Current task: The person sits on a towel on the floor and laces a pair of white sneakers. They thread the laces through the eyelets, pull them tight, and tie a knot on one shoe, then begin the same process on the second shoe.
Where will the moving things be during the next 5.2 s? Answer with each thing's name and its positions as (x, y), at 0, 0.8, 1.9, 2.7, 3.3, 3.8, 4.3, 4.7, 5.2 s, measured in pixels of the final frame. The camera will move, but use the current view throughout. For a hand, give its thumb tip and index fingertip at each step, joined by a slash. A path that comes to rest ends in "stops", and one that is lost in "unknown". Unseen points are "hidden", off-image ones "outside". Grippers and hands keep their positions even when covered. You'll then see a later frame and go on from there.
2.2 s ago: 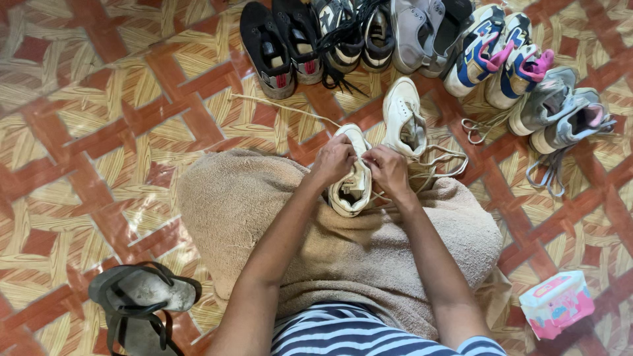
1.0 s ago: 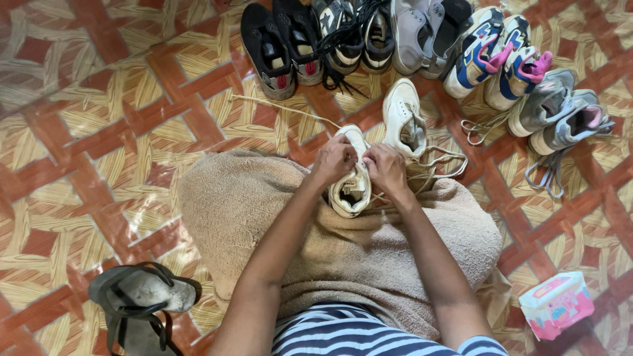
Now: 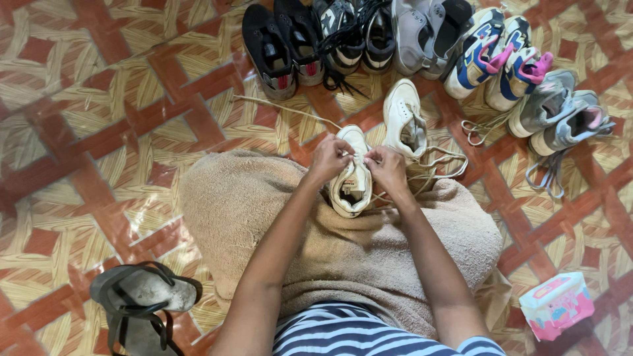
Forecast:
white sneaker: (351, 174) (352, 166) (354, 159) (353, 161) (353, 162) (354, 164) stops
white shoelace: (358, 157) (367, 156) (427, 140) (477, 157) (393, 145) (372, 147) (383, 146) (413, 138) (470, 137)
left hand: (351, 160)/(351, 156) (347, 165)/(345, 148) (344, 160)/(347, 143) (344, 158)/(348, 142) (347, 158)/(350, 144) stops
right hand: (365, 161)/(368, 158) (377, 154)/(372, 153) (502, 133)/(495, 132) (591, 169)/(594, 166) (408, 151)/(406, 146) (370, 145)/(368, 143) (389, 140)/(388, 141) (467, 120)/(462, 123) (578, 125)/(574, 122)

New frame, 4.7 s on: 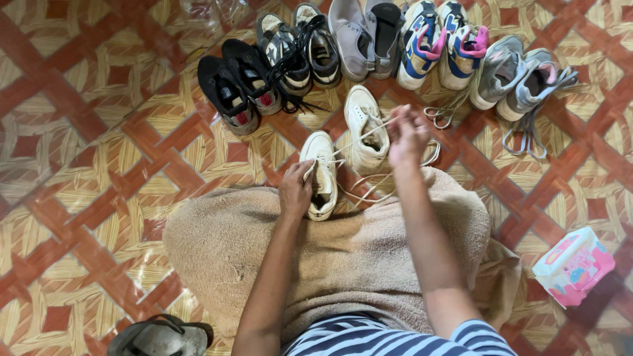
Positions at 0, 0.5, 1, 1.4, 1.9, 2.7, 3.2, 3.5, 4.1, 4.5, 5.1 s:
white shoelace: (364, 137) (418, 122) (433, 122) (413, 148) (314, 164) (311, 166) (311, 168) (315, 167) (306, 165) (269, 169) (300, 164)
left hand: (312, 173)/(312, 162) (311, 173)/(312, 161) (310, 175)/(311, 163) (309, 174)/(310, 161) (307, 166)/(306, 164) (304, 167)/(304, 164) (307, 170)/(306, 167) (290, 165)/(294, 165) (277, 166)/(278, 164) (204, 168)/(209, 166) (300, 170)/(304, 163)
right hand: (407, 107)/(404, 112) (510, 84)/(507, 82) (558, 78)/(553, 75) (498, 86)/(496, 88) (315, 162)/(316, 160) (313, 168)/(316, 167) (315, 170)/(316, 168) (327, 169)/(328, 165) (323, 177)/(322, 160) (324, 174)/(323, 164) (317, 144)/(323, 147)

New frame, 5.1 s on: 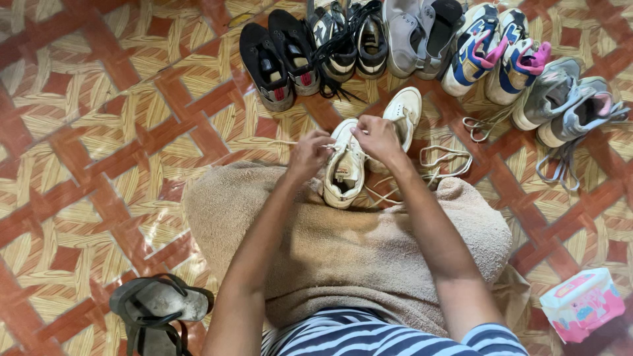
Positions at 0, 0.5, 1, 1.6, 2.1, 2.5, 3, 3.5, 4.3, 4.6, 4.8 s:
white shoelace: (331, 146) (338, 146) (335, 151) (336, 149) (334, 149) (321, 152) (303, 159) (309, 151) (305, 147) (296, 125) (281, 118)
left hand: (330, 152)/(335, 146) (333, 147)/(334, 149) (322, 148)/(326, 148) (308, 161)/(311, 149) (320, 166)/(321, 165) (305, 165)/(304, 169) (285, 168)/(281, 166) (284, 157)/(287, 156) (288, 146)/(292, 146) (247, 102)/(253, 105) (203, 91)/(219, 86)
right hand: (353, 129)/(358, 133) (367, 125)/(367, 142) (342, 159)/(354, 150) (352, 152)/(349, 142) (343, 140)/(344, 140) (338, 156)/(338, 139) (359, 150)/(352, 136) (369, 149)/(360, 134) (366, 145)/(369, 145) stops

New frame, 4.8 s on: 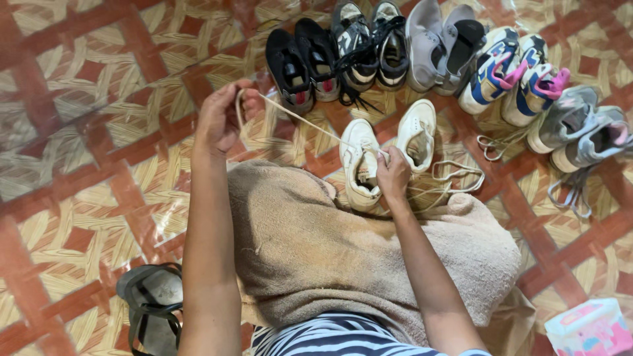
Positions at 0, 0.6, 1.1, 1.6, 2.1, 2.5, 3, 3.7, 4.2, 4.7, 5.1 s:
white shoelace: (302, 119) (271, 111) (328, 154) (369, 151) (374, 152) (375, 151) (381, 153) (409, 154) (405, 150) (418, 153) (416, 153)
left hand: (230, 86)/(246, 83) (188, 74)/(194, 69) (334, 125)/(336, 122) (368, 152)/(367, 151) (371, 154)/(367, 153) (372, 155)/(368, 155) (367, 155)/(366, 153) (368, 155)/(365, 154) (367, 158)/(367, 155) (368, 147)/(367, 151) (371, 156)/(368, 155)
right hand: (380, 154)/(383, 151) (380, 154)/(384, 153) (382, 154)/(380, 153) (387, 158)/(384, 155) (385, 156)/(383, 155) (392, 154)/(384, 153) (398, 145)/(398, 147) (448, 144)/(455, 136) (425, 142)/(426, 144) (470, 147)/(468, 152) (464, 148)/(465, 148)

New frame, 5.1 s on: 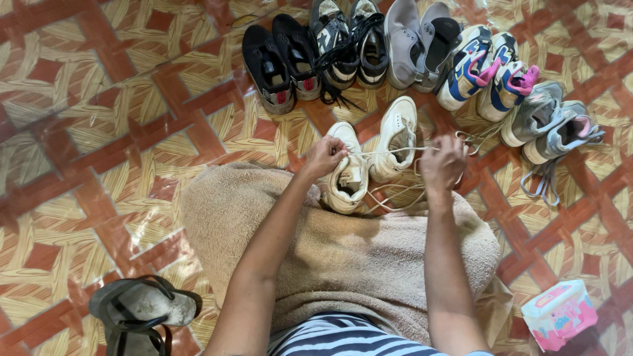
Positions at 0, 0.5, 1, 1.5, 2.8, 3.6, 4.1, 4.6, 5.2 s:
white shoelace: (392, 150) (360, 154) (358, 155) (357, 154) (358, 155) (360, 152) (359, 144) (402, 118) (438, 128)
left hand: (348, 154)/(345, 153) (348, 158)/(348, 152) (350, 156)/(350, 155) (348, 155)/(350, 154) (351, 152)/(346, 154) (336, 155)/(334, 151) (332, 154)/(329, 150) (334, 154)/(327, 152) (331, 159)/(326, 155)
right hand: (435, 144)/(437, 144) (364, 155)/(365, 149) (363, 150)/(366, 154) (362, 154)/(363, 154) (364, 154)/(366, 156) (366, 147)/(365, 148) (365, 139)/(365, 141) (478, 85)/(467, 99) (559, 106)/(550, 95)

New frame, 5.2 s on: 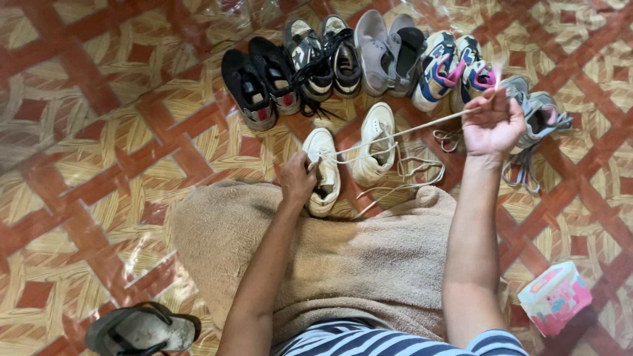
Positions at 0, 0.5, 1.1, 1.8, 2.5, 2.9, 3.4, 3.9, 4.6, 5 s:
white shoelace: (410, 130) (420, 137) (314, 160) (313, 161) (322, 158) (313, 161) (288, 167) (254, 172) (256, 171) (323, 160)
left hand: (313, 169)/(308, 165) (317, 166)/(310, 159) (304, 161)/(304, 159) (305, 161)/(305, 161) (287, 158)/(291, 161) (266, 165)/(272, 165) (272, 152)/(269, 149) (198, 172)/(189, 167) (192, 158)/(183, 149) (317, 162)/(320, 160)
right hand: (516, 98)/(505, 90) (532, 107)/(533, 100) (317, 161)/(320, 157) (315, 163)/(318, 160) (339, 152)/(339, 144) (342, 144)/(342, 137) (330, 167)/(328, 157) (333, 167)/(327, 152) (330, 167)/(326, 156) (337, 165)/(335, 162)

